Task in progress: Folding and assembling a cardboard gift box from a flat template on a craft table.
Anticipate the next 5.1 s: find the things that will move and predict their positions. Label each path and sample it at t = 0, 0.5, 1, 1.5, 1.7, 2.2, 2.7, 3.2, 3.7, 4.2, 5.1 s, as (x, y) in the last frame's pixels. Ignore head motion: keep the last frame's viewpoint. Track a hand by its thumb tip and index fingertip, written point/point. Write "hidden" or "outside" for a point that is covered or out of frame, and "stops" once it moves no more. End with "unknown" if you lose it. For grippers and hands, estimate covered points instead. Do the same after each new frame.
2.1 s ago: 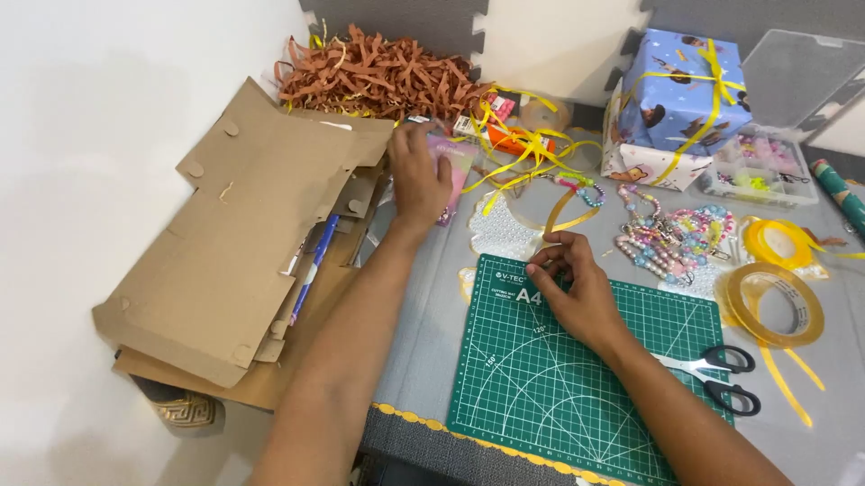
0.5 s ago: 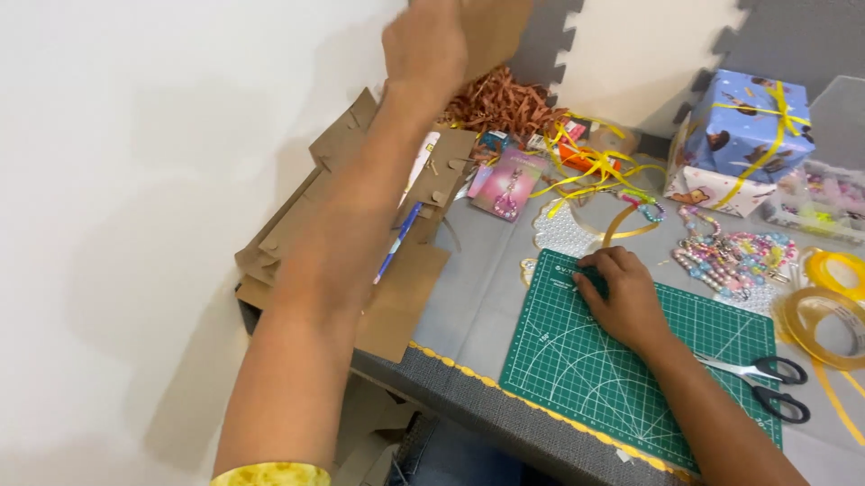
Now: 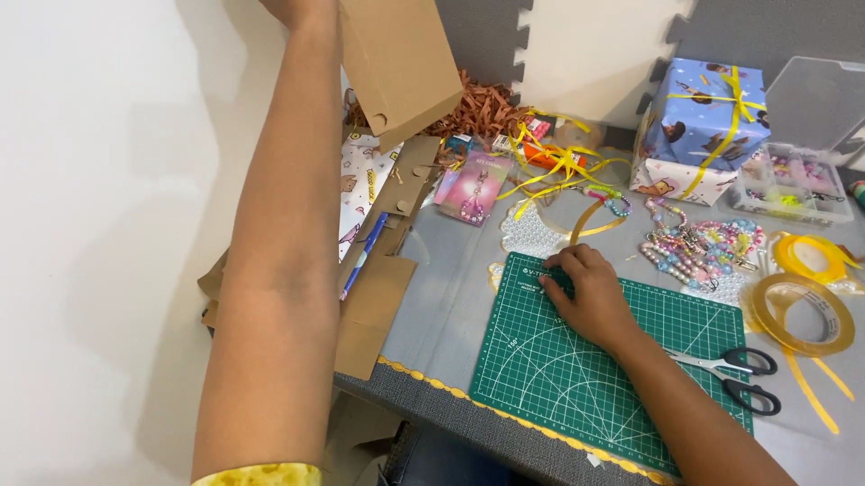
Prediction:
brown cardboard box template: (450, 122) (477, 213) (509, 320) (634, 333) (636, 343) (579, 299) (573, 309) (579, 307) (579, 312) (577, 308) (577, 292)
black-handled scissors: (720, 370) (720, 370) (720, 370) (720, 370) (720, 370) (720, 370) (765, 367) (808, 380) stops
right hand: (545, 279)/(545, 267) (541, 278)/(542, 263) (595, 271)/(584, 211) (652, 261)/(645, 236) (642, 267)/(667, 241) (619, 274)/(649, 254) (752, 371)/(756, 366) (706, 381)/(663, 369) (673, 431)/(637, 379) outside/(618, 383) (618, 445)/(644, 440)

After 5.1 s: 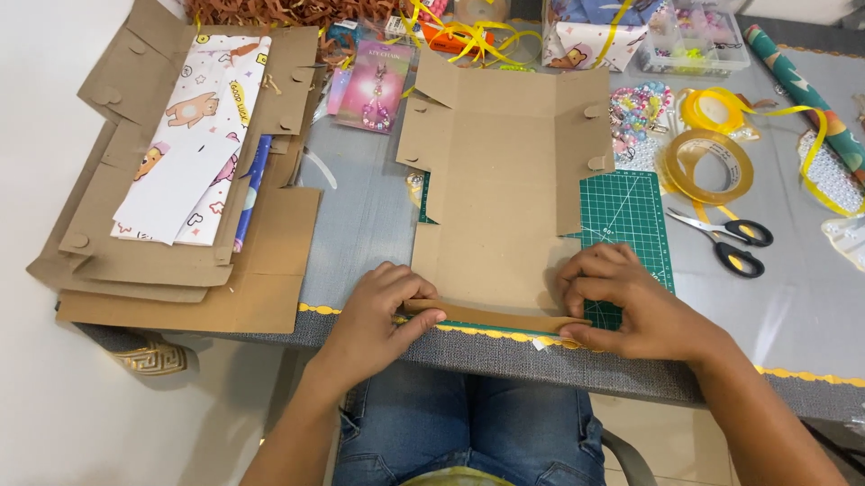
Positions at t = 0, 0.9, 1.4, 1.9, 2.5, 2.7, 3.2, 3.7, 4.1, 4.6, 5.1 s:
brown cardboard box template: (500, 192) (502, 192) (502, 191) (501, 188) (503, 188) (502, 190) (501, 188) (499, 193) (477, 214) (486, 214) (478, 216)
left hand: (444, 315)/(434, 310) (437, 330)/(425, 320) (441, 307)/(435, 296) (467, 309)/(451, 310) (473, 331)/(488, 315) (437, 342)/(469, 320) (475, 338)/(482, 326) (421, 332)/(421, 310) (435, 363)/(441, 358) (509, 387)/(508, 353) (471, 310)/(477, 320)
right hand: (558, 337)/(580, 326) (563, 343)/(569, 333) (559, 337)/(579, 332) (559, 342)/(576, 327) (522, 343)/(498, 324) (554, 343)/(519, 324) (518, 342)/(499, 332) (563, 352)/(570, 308) (592, 339)/(589, 341) (540, 356)/(530, 364) (589, 343)/(569, 352)

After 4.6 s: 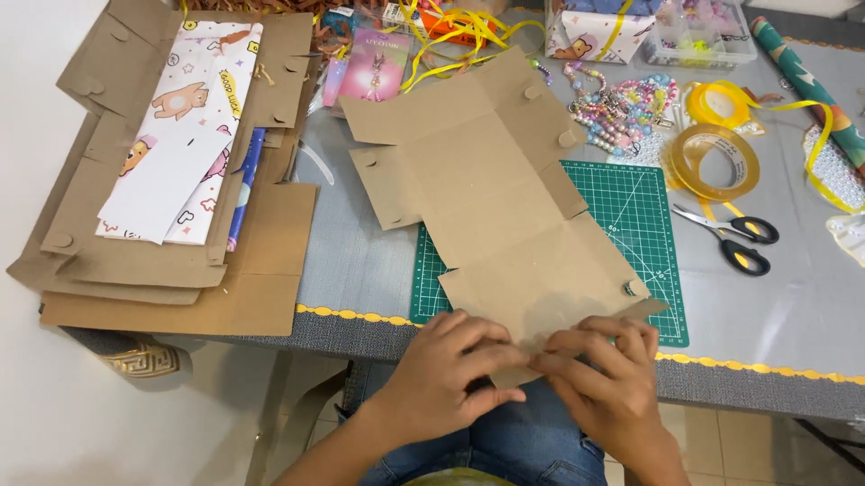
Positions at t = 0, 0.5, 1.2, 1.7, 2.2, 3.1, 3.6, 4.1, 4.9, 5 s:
brown cardboard box template: (493, 209) (484, 211) (425, 201) (430, 199) (433, 205) (434, 215) (423, 205) stops
left hand: (519, 387)/(517, 353) (478, 308)/(484, 319) (492, 286)/(505, 273) (492, 311)/(513, 298) (465, 333)/(483, 292) (446, 149)/(471, 131) (459, 177)/(457, 179) (448, 176)/(451, 175) (479, 181)/(518, 170) (482, 190)/(517, 186)
right hand: (549, 355)/(539, 364) (597, 341)/(577, 351) (565, 329)/(578, 327) (563, 321)/(539, 306) (560, 343)/(526, 317) (564, 185)/(552, 174) (502, 180)/(488, 175) (499, 190)/(489, 186) (539, 196)/(531, 192) (535, 204)/(527, 200)

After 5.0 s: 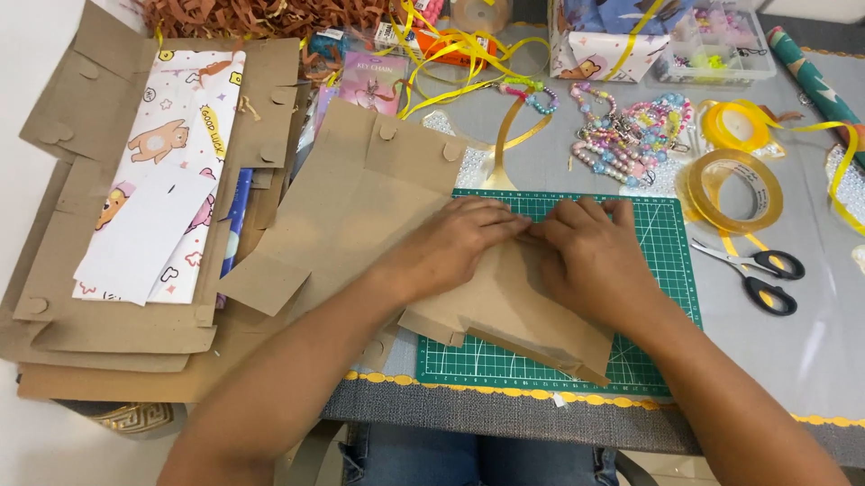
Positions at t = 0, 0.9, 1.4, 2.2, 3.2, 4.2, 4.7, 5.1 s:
brown cardboard box template: (422, 243) (421, 245) (419, 244) (415, 242) (425, 249) (503, 255) (531, 271) (524, 278)
left hand: (488, 233)/(525, 227) (495, 261)/(517, 238) (497, 261)/(518, 234) (534, 260)/(523, 240) (531, 235)/(548, 208) (427, 188)/(437, 121) (449, 186)/(455, 124) (426, 209)/(445, 211)
right hand: (545, 245)/(536, 240) (622, 251)/(584, 261) (642, 255)/(598, 258) (646, 275)/(612, 260) (594, 253)/(596, 223) (581, 191)/(581, 207) (534, 214)/(548, 151) (495, 254)/(502, 238)

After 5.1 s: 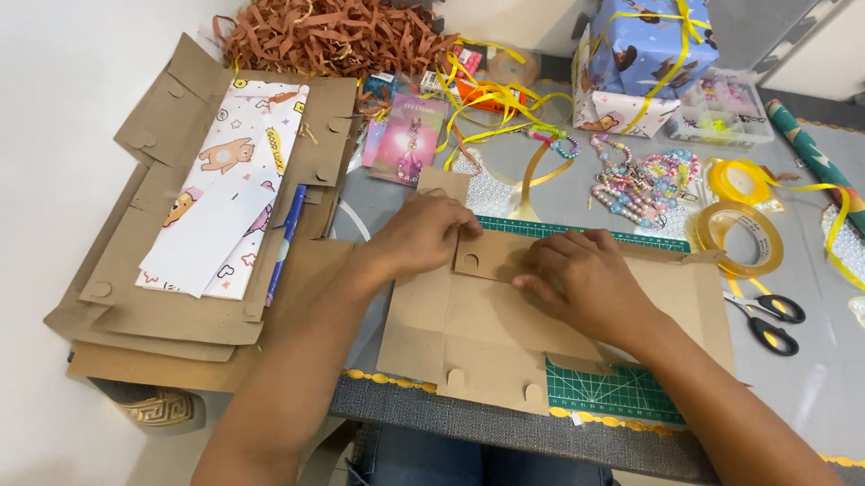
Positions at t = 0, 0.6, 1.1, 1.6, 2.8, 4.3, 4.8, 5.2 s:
left hand: (460, 235)/(476, 238) (461, 246)/(457, 244) (458, 244)/(457, 249) (436, 185)/(415, 145) (439, 230)/(440, 219) (411, 311)/(400, 262) (395, 353)/(411, 314) (385, 376)/(402, 316)
right hand: (522, 279)/(528, 266) (536, 271)/(535, 257) (531, 265)/(527, 252) (534, 249)/(544, 232) (475, 257)/(455, 231) (499, 368)/(497, 364) (443, 356)/(449, 338) (443, 351)/(435, 329)

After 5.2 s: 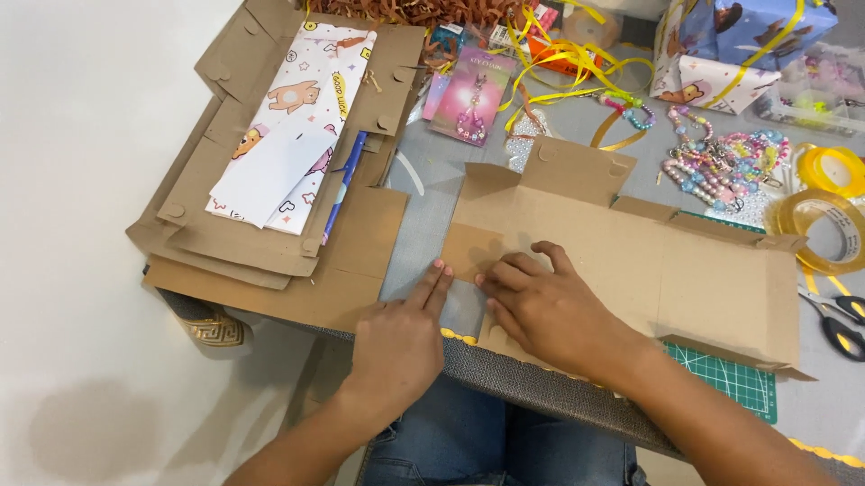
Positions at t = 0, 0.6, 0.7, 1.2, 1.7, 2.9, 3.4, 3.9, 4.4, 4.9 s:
brown cardboard box template: (612, 267) (613, 263) (610, 263) (626, 257) (626, 262) (626, 256) (613, 244) (612, 248) (605, 245) (606, 245)
left hand: (426, 324)/(449, 268) (437, 311)/(452, 273) (439, 302)/(454, 267) (457, 236)/(466, 223) (505, 318)/(500, 298) (526, 289)/(525, 268) (515, 269)/(512, 240) (508, 261)/(493, 217) (510, 336)/(526, 290) (500, 334)/(510, 288)
right hand: (488, 304)/(481, 284) (493, 326)/(483, 284) (514, 371)/(504, 291) (585, 334)/(590, 324) (588, 283)/(594, 256) (594, 285)/(591, 266) (592, 277)/(601, 255) (586, 269)/(601, 246) (564, 319)/(544, 302) (594, 315)/(563, 300)

